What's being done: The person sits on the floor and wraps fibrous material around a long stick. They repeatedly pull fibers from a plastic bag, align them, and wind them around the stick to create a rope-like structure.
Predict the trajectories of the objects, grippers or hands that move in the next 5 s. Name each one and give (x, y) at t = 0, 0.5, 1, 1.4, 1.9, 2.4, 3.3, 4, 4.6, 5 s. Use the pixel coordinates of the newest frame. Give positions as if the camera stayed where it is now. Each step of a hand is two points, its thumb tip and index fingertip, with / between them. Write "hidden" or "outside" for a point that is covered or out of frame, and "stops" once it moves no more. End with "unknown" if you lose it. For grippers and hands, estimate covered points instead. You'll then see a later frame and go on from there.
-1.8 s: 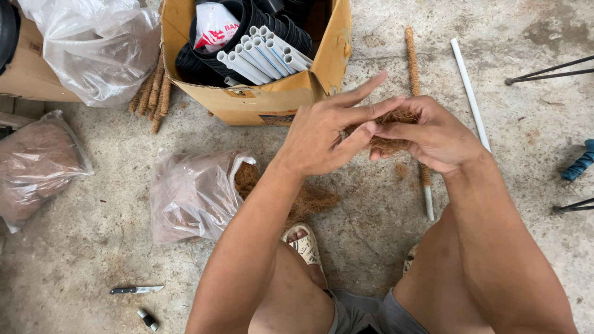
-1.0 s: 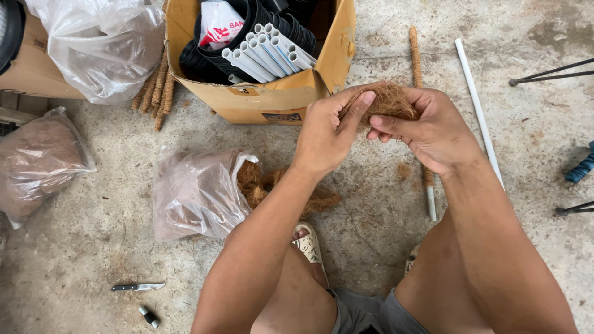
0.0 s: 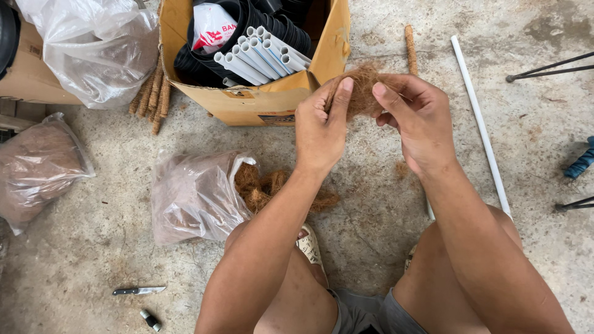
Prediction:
clump of brown coconut fiber: (365, 91) (379, 100) (389, 110) (385, 95) (391, 92) (381, 98) (334, 123) (347, 140) (361, 135) (366, 136)
fiber-wrapped pole: (413, 67) (413, 67) (413, 67) (413, 67) (413, 67) (413, 67) (413, 67) (446, 125) (424, 141) (424, 141)
left hand: (350, 83)/(355, 75) (361, 99)/(371, 58) (392, 114)/(395, 67) (366, 84)/(340, 56) (374, 88)/(379, 73) (368, 79)/(380, 78) (324, 108)/(329, 107) (341, 124)/(343, 123) (360, 118)/(360, 120) (367, 119)/(366, 121)
right hand: (378, 89)/(375, 85) (374, 100)/(365, 91) (392, 90)/(384, 95) (390, 81)/(382, 81) (375, 90)/(376, 71) (373, 92)/(376, 76) unknown

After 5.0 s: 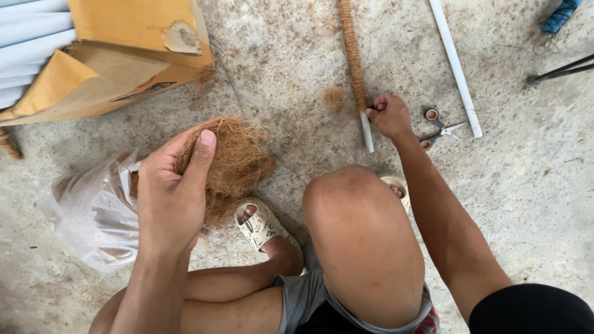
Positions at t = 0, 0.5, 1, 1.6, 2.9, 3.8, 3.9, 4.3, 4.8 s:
clump of brown coconut fiber: (227, 156) (228, 157) (196, 172) (227, 228) (183, 271) hidden hidden hidden hidden
fiber-wrapped pole: (353, 54) (352, 32) outside (90, 144) hidden hidden hidden outside outside
spool of dark thread: (379, 107) (379, 83) (381, 36) hidden hidden hidden hidden hidden hidden
left hand: (210, 134)/(221, 122) (209, 144)/(222, 130) (171, 171)/(190, 149) (222, 235)/(244, 198) (131, 284)/(178, 228) (185, 215)/(165, 196) (189, 210)/(183, 187) (110, 245)/(172, 227) (42, 199)/(120, 191)
right hand: (363, 109)/(374, 101) (353, 84)/(372, 80) outside/(390, 24) (87, 219)/(208, 171) unknown

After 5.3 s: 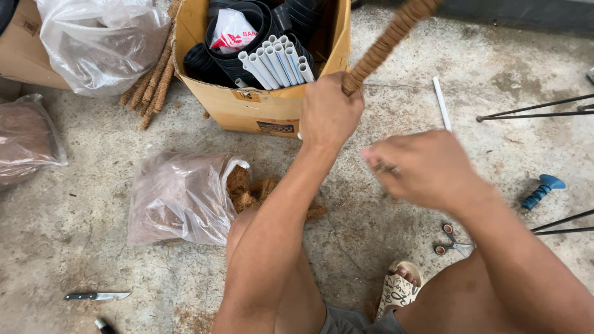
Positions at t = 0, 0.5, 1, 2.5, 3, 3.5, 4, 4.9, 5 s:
fiber-wrapped pole: (392, 37) (475, 193) (446, 283) (356, 244) (545, 151) outside (403, 2) (384, 35) (388, 32)
spool of dark thread: (386, 168) (420, 93) (434, 172) (343, 156) (351, 138) (440, 127) (391, 187) (505, 162) (497, 172)
left hand: (362, 89)/(355, 87) (380, 168)/(377, 164) (397, 185)/(382, 186) (291, 96)/(282, 109) (304, 79)/(303, 81) (374, 76)/(364, 95) (385, 84)/(367, 111) (393, 89)/(368, 118) (391, 89)/(368, 120)
right hand: (371, 156)/(385, 162) (398, 109)/(449, 107) (403, 171)/(420, 194) (321, 144)/(316, 160) (333, 132)/(332, 145) (415, 122)/(412, 146) (382, 182)/(395, 186) (459, 141)/(469, 186) (453, 154)/(461, 194)

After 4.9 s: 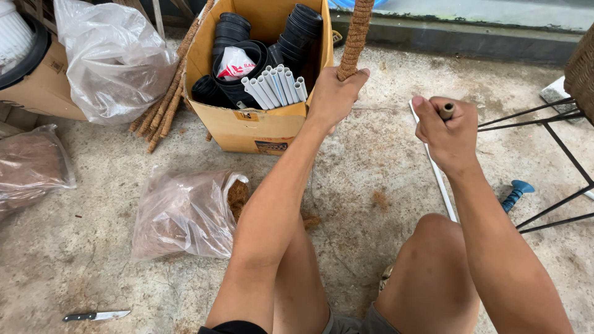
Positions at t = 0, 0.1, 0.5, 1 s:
fiber-wrapped pole: (357, 32) (360, 31) (391, 46) (470, 152)
spool of dark thread: (447, 110) (443, 120) (354, 160) (406, 97)
left hand: (367, 71)/(351, 94) (366, 72)/(351, 96) (370, 82)/(361, 91) (391, 144)/(387, 147)
right hand: (415, 99)/(427, 134) (412, 110)/(422, 142) (357, 154)/(362, 148) (408, 102)/(408, 95)

